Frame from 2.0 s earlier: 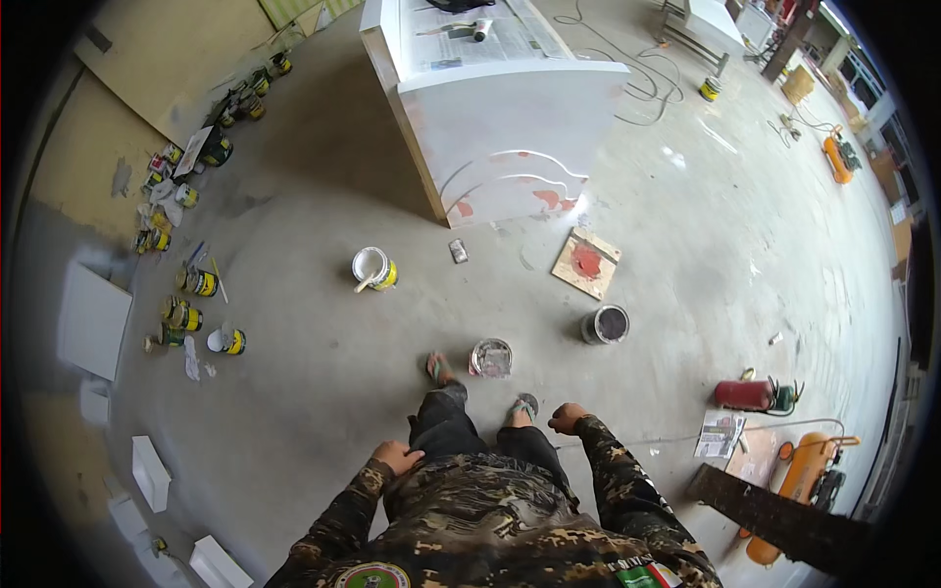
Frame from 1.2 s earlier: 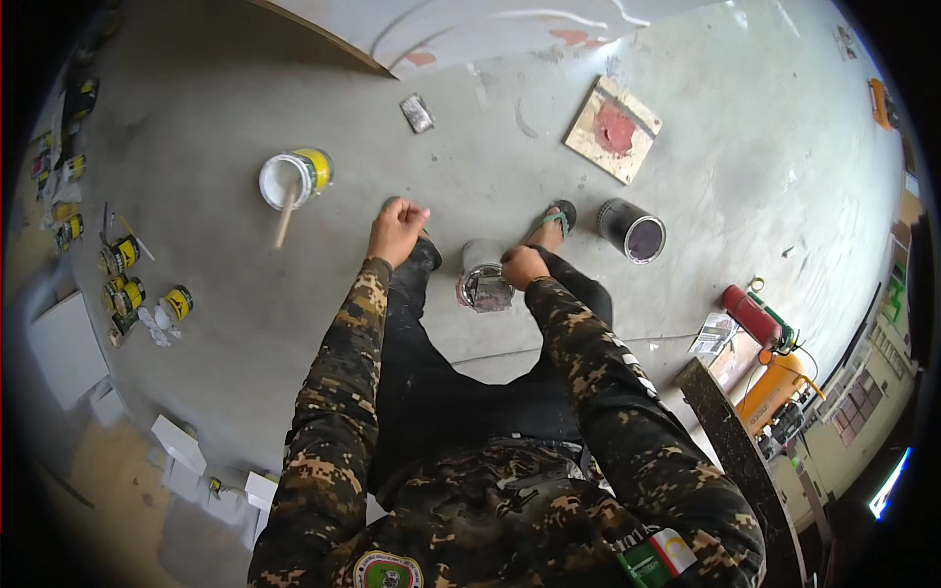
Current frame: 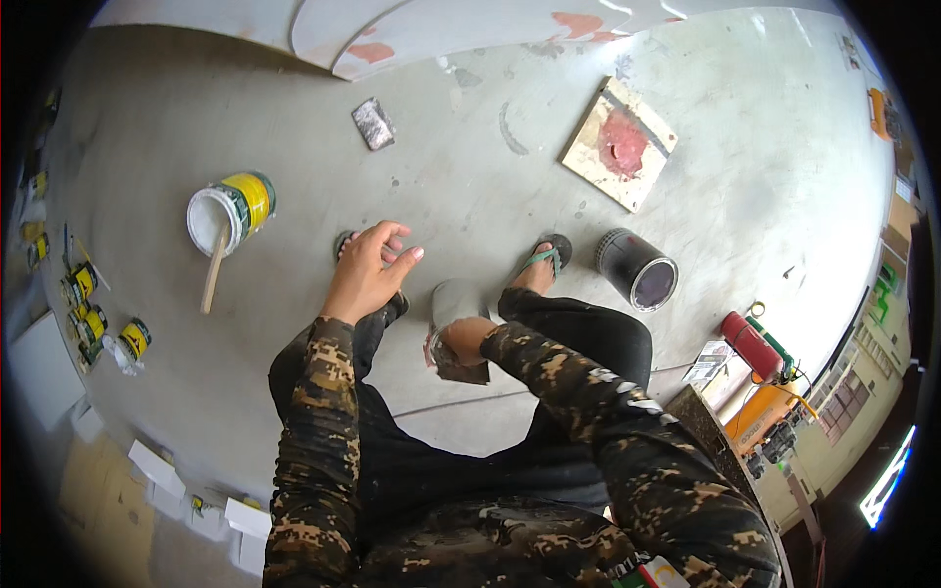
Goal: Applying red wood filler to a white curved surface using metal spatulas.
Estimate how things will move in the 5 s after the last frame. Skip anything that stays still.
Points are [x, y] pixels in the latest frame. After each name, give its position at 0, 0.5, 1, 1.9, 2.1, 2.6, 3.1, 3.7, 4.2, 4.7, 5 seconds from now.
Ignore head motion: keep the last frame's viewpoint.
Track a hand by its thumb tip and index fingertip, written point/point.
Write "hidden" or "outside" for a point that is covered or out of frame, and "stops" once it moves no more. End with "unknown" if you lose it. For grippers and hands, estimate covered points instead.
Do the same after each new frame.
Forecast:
shiny stained metal spatula: [457, 360] [450, 162] [462, 105] [432, 98] [419, 105] [462, 153] [433, 156] [403, 140] [431, 133] [515, 140] [448, 122]
dark stained metal spatula: [466, 367] [478, 153] [500, 107] [462, 102] [453, 109] [501, 156] [480, 162] [447, 139] [472, 130] [570, 155] [513, 130]
left hand: [416, 253]/[404, 235] [439, 169]/[430, 141] [458, 96]/[456, 69] [426, 96]/[423, 59] [417, 111]/[412, 58] [450, 145]/[442, 99] [416, 149]/[408, 111] [389, 134]/[379, 100] [409, 126]/[410, 89] [501, 135]/[510, 102] [400, 103]/[424, 86]
right hand: [455, 358]/[443, 345] [478, 147]/[483, 129] [551, 126]/[557, 88] [566, 332]/[587, 303] [551, 336]/[570, 310] [550, 341]/[584, 326] [559, 355]/[573, 345] [564, 335]/[573, 331] [581, 343]/[583, 333] [533, 155]/[600, 97] [498, 130]/[516, 86]

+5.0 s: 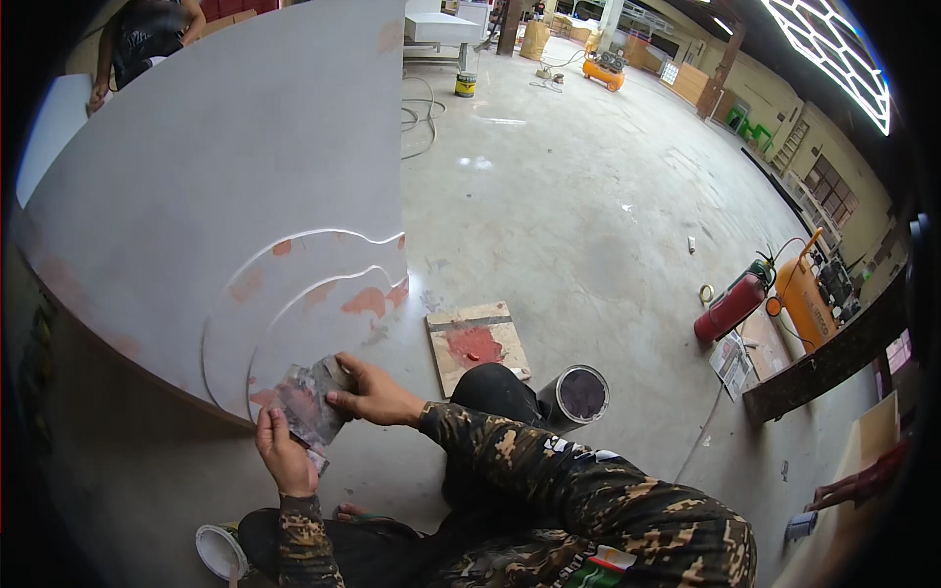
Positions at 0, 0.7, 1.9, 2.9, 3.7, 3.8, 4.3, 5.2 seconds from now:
shiny stained metal spatula: [300, 407] [317, 410] [314, 425] [291, 407] [314, 408] [315, 407] [319, 399] [341, 425]
dark stained metal spatula: [329, 388] [337, 387] [350, 400] [330, 420] [322, 430] [325, 426] [330, 383] [321, 405]
left hand: [270, 409]/[280, 396] [319, 417]/[304, 399] [318, 416]/[307, 401] [296, 411]/[301, 399] [323, 417]/[312, 396] [325, 418]/[314, 398] [328, 416]/[315, 388] [314, 404]/[335, 409]
right hand: [329, 396]/[327, 367] [334, 388]/[331, 369] [341, 411]/[344, 411] [357, 429]/[317, 411] [331, 437]/[313, 412] [332, 431]/[315, 410] [345, 391]/[331, 373] [333, 424]/[309, 410]

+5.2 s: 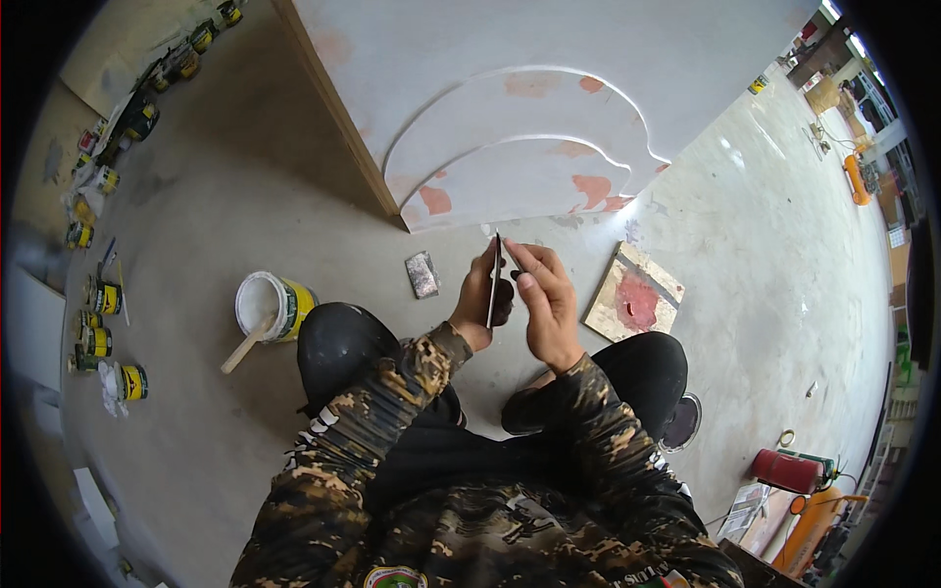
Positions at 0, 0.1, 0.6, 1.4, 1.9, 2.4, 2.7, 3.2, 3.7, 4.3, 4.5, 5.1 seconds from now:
shiny stained metal spatula: [493, 282] [475, 271] [466, 283] [468, 283] [453, 227] [447, 224] [451, 234] [500, 270] [434, 179] [476, 192] [459, 202] [460, 227]
dark stained metal spatula: [513, 259] [486, 277] [491, 265] [500, 256] [542, 249] [532, 258] [544, 247] [540, 234] [506, 247] [499, 250] [535, 254] [569, 251]
left hand: [484, 245]/[497, 262] [482, 241]/[495, 261] [477, 259]/[497, 262] [465, 240]/[484, 259] [446, 213]/[449, 203] [427, 205]/[440, 198] [442, 219]/[456, 207] [487, 251]/[503, 234] [423, 206]/[438, 196] [468, 236]/[476, 225] [459, 229]/[458, 219] [435, 207]/[447, 198]
right hand: [511, 287]/[495, 253] [508, 293]/[491, 258] [505, 292]/[491, 257] [509, 272]/[501, 243] [550, 251]/[546, 221] [557, 249]/[548, 240] [584, 244]/[562, 233] [576, 251]/[545, 233] [524, 275]/[533, 269] [521, 297]/[516, 267] [549, 274]/[558, 260] [576, 261]/[581, 250]

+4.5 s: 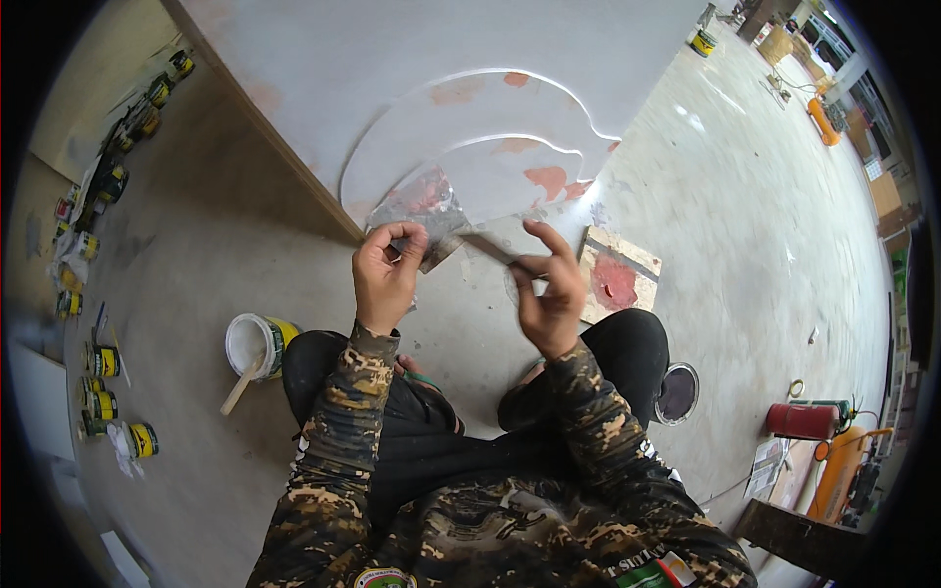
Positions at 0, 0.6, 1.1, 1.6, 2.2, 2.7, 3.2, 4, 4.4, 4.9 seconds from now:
shiny stained metal spatula: [418, 215] [423, 238] [397, 267] [416, 276] [428, 262] [416, 269] [420, 273] [427, 306] [438, 263] [440, 246]
dark stained metal spatula: [496, 253] [529, 245] [484, 269] [403, 338] [418, 309] [408, 320] [400, 335] [458, 259] [447, 280] [453, 272]
left hand: [421, 240]/[419, 231] [395, 223]/[407, 213] [393, 233]/[428, 244] [415, 233]/[469, 257] [410, 230]/[452, 238] [405, 219]/[459, 240] [405, 218]/[473, 241] [423, 249]/[469, 258] [443, 266]/[461, 249] [465, 309]/[454, 237]
right hand: [513, 271]/[518, 255] [537, 253]/[542, 242] [517, 288]/[485, 257] [418, 385]/[388, 350] [424, 367]/[400, 328] [427, 366]/[395, 335] [420, 381]/[389, 348] [464, 298]/[451, 259] [447, 323]/[435, 285] [460, 300]/[459, 256]

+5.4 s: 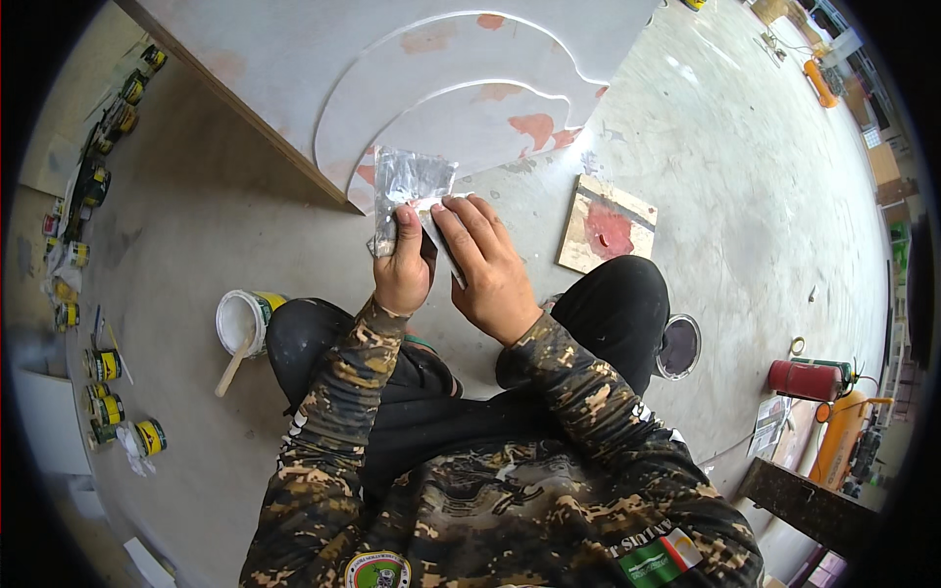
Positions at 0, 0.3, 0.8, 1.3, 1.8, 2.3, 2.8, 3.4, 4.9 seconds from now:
dark stained metal spatula: [443, 240] [451, 225] [468, 219] [467, 218] [449, 229] [456, 226] [436, 242] [479, 209] [484, 209]
left hand: [399, 204]/[426, 190] [400, 202]/[425, 185] [405, 200]/[423, 196] [403, 203]/[425, 201] [394, 201]/[417, 204] [398, 201]/[410, 195] [391, 197]/[404, 188] [394, 194]/[412, 189] [404, 206]/[412, 187]
right hand: [462, 261]/[439, 207] [473, 250]/[453, 196] [484, 241]/[469, 188] [476, 242]/[457, 192] [470, 254]/[442, 205] [480, 246]/[454, 199] [463, 266]/[435, 219] [485, 235]/[472, 188] [489, 235]/[475, 188]

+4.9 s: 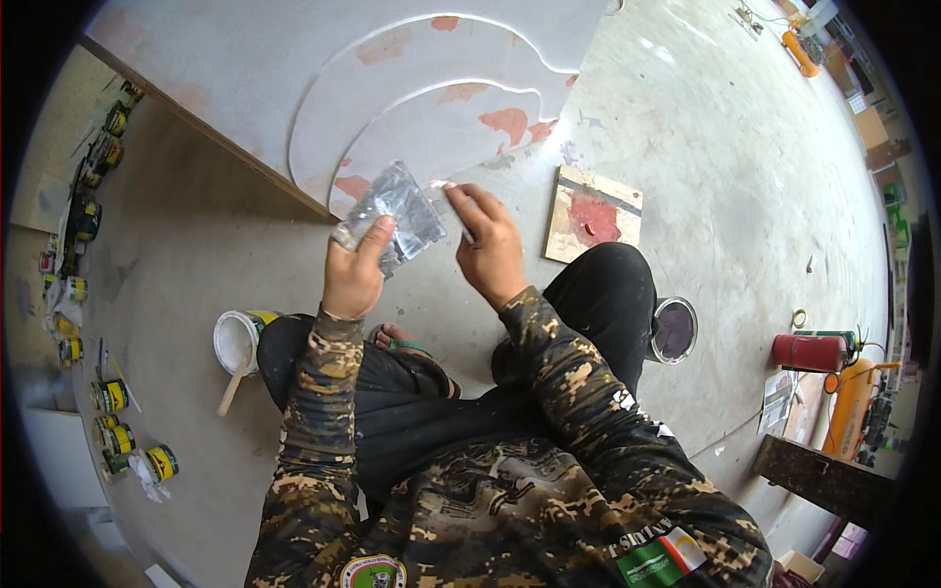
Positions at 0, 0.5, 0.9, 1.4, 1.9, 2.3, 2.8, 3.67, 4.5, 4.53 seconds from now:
shiny stained metal spatula: [391, 219] [406, 201] [411, 233] [407, 235] [409, 241] [421, 234] [414, 237] [415, 235] [389, 211] [389, 211]
dark stained metal spatula: [457, 210] [404, 251] [439, 216] [427, 223] [436, 223] [454, 204] [445, 219] [442, 216] [404, 249] [404, 249]
left hand: [377, 215]/[383, 196] [408, 243]/[409, 203] [421, 239]/[416, 194] [423, 246]/[426, 206] [417, 236]/[417, 200] [421, 244]/[425, 199] [413, 241]/[420, 201] [414, 238]/[421, 198] [332, 204]/[381, 180] [337, 202]/[385, 178]
right hand: [465, 235]/[445, 190] [425, 280]/[384, 231] [440, 239]/[427, 191] [419, 252]/[414, 212] [433, 237]/[426, 206] [450, 220]/[445, 191] [443, 229]/[433, 202] [445, 229]/[438, 204] [408, 274]/[399, 240] [406, 273]/[398, 239]

